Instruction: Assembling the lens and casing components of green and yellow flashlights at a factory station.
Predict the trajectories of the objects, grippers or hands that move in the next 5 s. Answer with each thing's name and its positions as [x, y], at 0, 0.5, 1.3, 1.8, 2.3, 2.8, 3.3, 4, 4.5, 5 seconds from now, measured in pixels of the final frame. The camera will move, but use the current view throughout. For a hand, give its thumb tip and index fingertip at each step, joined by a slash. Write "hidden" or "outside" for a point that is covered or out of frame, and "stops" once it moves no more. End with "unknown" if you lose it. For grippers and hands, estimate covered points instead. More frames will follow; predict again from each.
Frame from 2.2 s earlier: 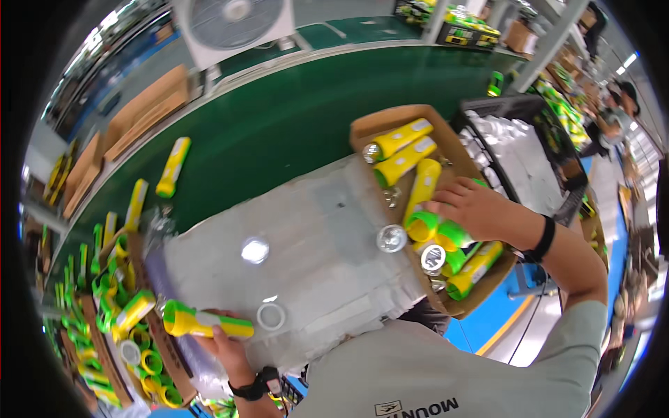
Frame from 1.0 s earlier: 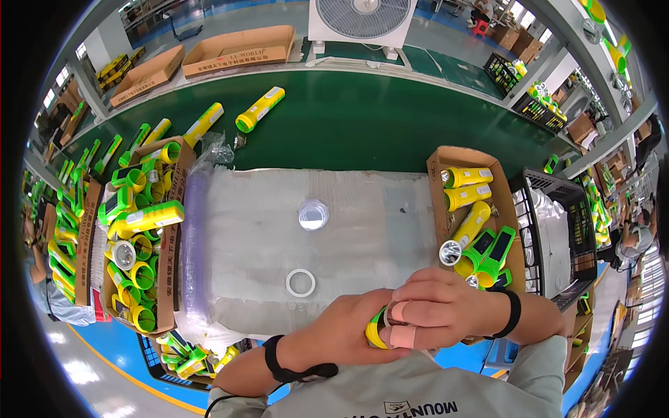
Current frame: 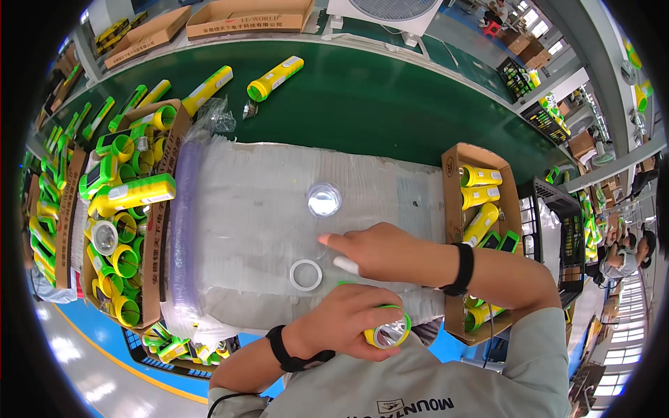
green and yellow flashlight: [383, 326] [384, 312] [423, 278] [426, 276] [426, 277] [420, 277] [415, 279] [422, 286] [432, 290] [450, 293]
white plastic bezel ring: [305, 275] [305, 275] [305, 275] [305, 275] [305, 275] [305, 275] [305, 275] [305, 275] [305, 275] [312, 247]
clear round lens: [311, 247] [314, 247] [437, 282] [437, 277] [432, 279] [425, 278] [422, 281] [436, 285] [453, 289] [450, 284]
left hand: [396, 347]/[404, 313] [385, 345]/[404, 300] [418, 274]/[429, 254] [423, 280]/[432, 253] [425, 308]/[438, 256] [412, 302]/[429, 256] [410, 312]/[426, 257] [418, 318]/[434, 258] [446, 310]/[459, 272] [460, 303]/[471, 268]
right hand: [351, 256]/[330, 237] [336, 249]/[326, 236] [437, 272]/[435, 228] [459, 292]/[433, 271] [461, 301]/[434, 268] [455, 303]/[437, 290] [455, 301]/[440, 290] [438, 278]/[450, 222] [430, 243]/[409, 201] [315, 267]/[298, 273]

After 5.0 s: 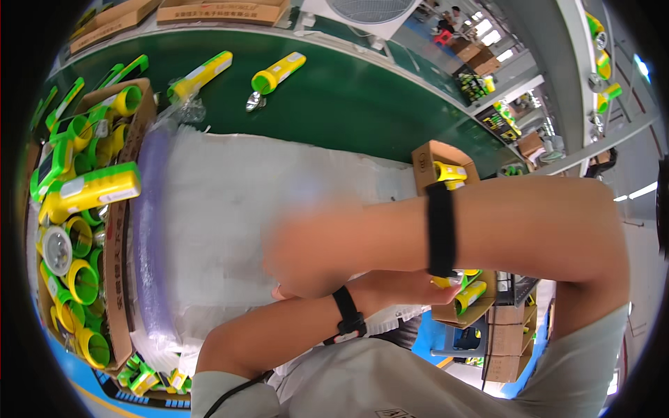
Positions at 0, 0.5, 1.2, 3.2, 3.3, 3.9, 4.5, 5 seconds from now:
green and yellow flashlight: [439, 281] [419, 269] [397, 273] [434, 276] [432, 266] [429, 275] [449, 289] [445, 250]
white plastic bezel ring: [303, 249] [319, 202] [456, 262] [452, 281] [448, 268] [449, 281] [467, 291] [474, 249]
clear round lens: [438, 272] [433, 268] [421, 267] hidden hidden hidden hidden hidden
left hand: [452, 289]/[455, 254] [432, 291]/[437, 251] [425, 303]/[420, 225] [435, 291]/[440, 250] [438, 285]/[436, 249] [436, 289]/[442, 263] [452, 305]/[450, 271] [455, 270]/[455, 227]
right hand: [303, 273]/[284, 282] [349, 210]/[322, 188] [470, 265]/[462, 238] [443, 270]/[436, 251] [442, 268]/[433, 245] [441, 278]/[434, 254] [453, 303]/[452, 267] [464, 264]/[499, 220]

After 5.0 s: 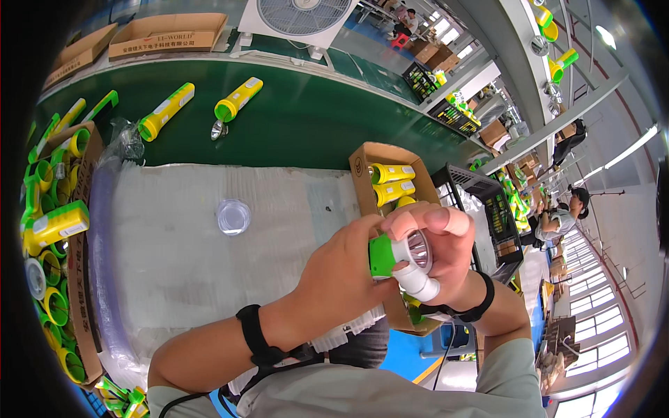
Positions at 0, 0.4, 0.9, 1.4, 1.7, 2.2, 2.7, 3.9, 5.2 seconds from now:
green and yellow flashlight: [385, 256] [405, 277] [399, 278] [393, 283] [389, 291] [303, 226] [301, 72] stops
green and yellow flashlight: [238, 99] [238, 99] [238, 99] [238, 99] [238, 99] [238, 99] [282, 89] [290, 294] [304, 299]
white plastic bezel ring: [412, 252] [417, 258] [425, 266] [416, 267] [393, 255] [363, 238] [323, 71] stops
left hand: [396, 277]/[387, 229] [405, 300]/[412, 254] [402, 299]/[407, 266] [407, 305]/[414, 275] [408, 312]/[405, 278] [341, 242]/[368, 208] [274, 110]/[268, 86] [273, 292]/[296, 265] [336, 347]/[347, 337]
right hand: [392, 271]/[418, 217] [418, 281]/[418, 277] [425, 286]/[402, 257] [429, 277]/[405, 231] [411, 289]/[407, 246] [499, 275]/[514, 244] [485, 309]/[492, 291] [257, 322]/[263, 258] [388, 231]/[374, 180]

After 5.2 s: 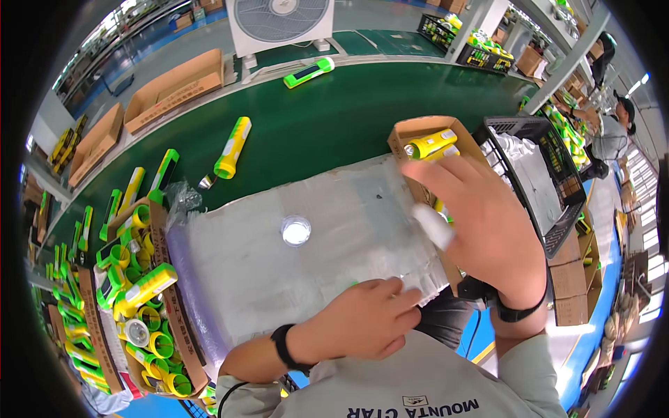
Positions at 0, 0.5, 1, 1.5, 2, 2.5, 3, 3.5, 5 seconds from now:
green and yellow flashlight: [361, 291] [378, 304] [368, 295] [414, 261] [390, 243] [377, 246] [375, 243] [383, 250] [409, 318]
white plastic bezel ring: hidden hidden hidden hidden hidden hidden [407, 298] hidden [432, 316]
clear round lens: hidden hidden hidden [417, 260] [372, 236] [366, 246] [372, 247] [385, 254] [441, 324]
left hand: [394, 325]/[401, 316] [391, 323]/[397, 288] [383, 313]/[378, 275] [422, 286]/[409, 238] [394, 262]/[363, 224] [388, 273]/[358, 226] [396, 273]/[368, 228] [406, 283]/[384, 232] [406, 341]/[439, 322]
right hand: [414, 225]/[387, 188] [292, 249]/[284, 242] [290, 230]/[285, 221] [423, 252]/[409, 210] [528, 183]/[516, 170] [524, 175]/[519, 161] [412, 309]/[405, 286] [408, 296]/[389, 278] [429, 294]/[393, 284]

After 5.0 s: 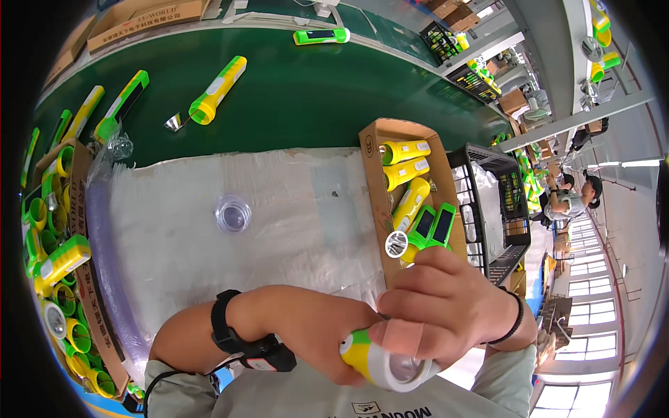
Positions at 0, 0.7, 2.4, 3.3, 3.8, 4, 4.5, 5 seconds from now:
green and yellow flashlight: [368, 355] [368, 301] [374, 283] [382, 298] [384, 278] [398, 308] [400, 303] [415, 286]
white plastic bezel ring: [403, 366] [394, 300] [396, 287] [412, 296] [420, 267] [452, 304] [446, 292] [461, 263]
left hand: [357, 374]/[393, 356] [381, 316]/[395, 282] [372, 298]/[376, 258] [376, 319]/[376, 278] [357, 294]/[374, 261] [373, 329]/[385, 291] [385, 336]/[389, 288] [406, 310]/[408, 266]
right hand: [396, 337]/[366, 329] [389, 318]/[373, 270] [385, 299]/[380, 279] [397, 294]/[399, 264] [408, 268]/[416, 245] [441, 302]/[432, 278] [428, 289]/[431, 267] [457, 262]/[448, 241]

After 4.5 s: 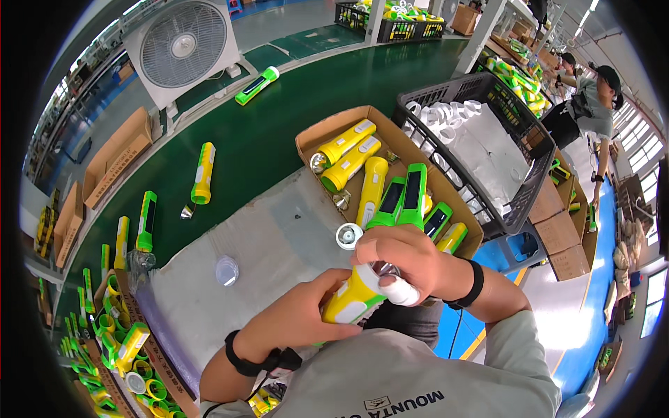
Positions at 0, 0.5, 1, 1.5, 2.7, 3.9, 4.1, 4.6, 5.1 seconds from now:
green and yellow flashlight: [352, 297] [356, 276] [298, 218] [275, 156] stops
green and yellow flashlight: [204, 173] [204, 173] [204, 173] [213, 172] [296, 318] [344, 309] [350, 315] [311, 313] [299, 319]
white plastic bezel ring: [376, 274] [377, 238] [314, 189] [278, 130] stops
clear round lens: hidden hidden hidden hidden hidden hidden [246, 262] [247, 250] [297, 276]
left hand: [358, 330]/[355, 282] [367, 300]/[357, 257] [306, 234]/[289, 206] [208, 162]/[199, 158] [271, 337]/[266, 320] [330, 327]/[330, 319] [336, 322]/[330, 311] [318, 335]/[304, 295] [313, 335]/[279, 295]
right hand: [366, 276]/[361, 253] [378, 238]/[363, 219] [493, 258]/[482, 246] [494, 266]/[489, 265] [292, 341]/[274, 317] [246, 261]/[239, 247] [250, 263]/[248, 250] [257, 240]/[255, 240] [309, 275]/[315, 274]

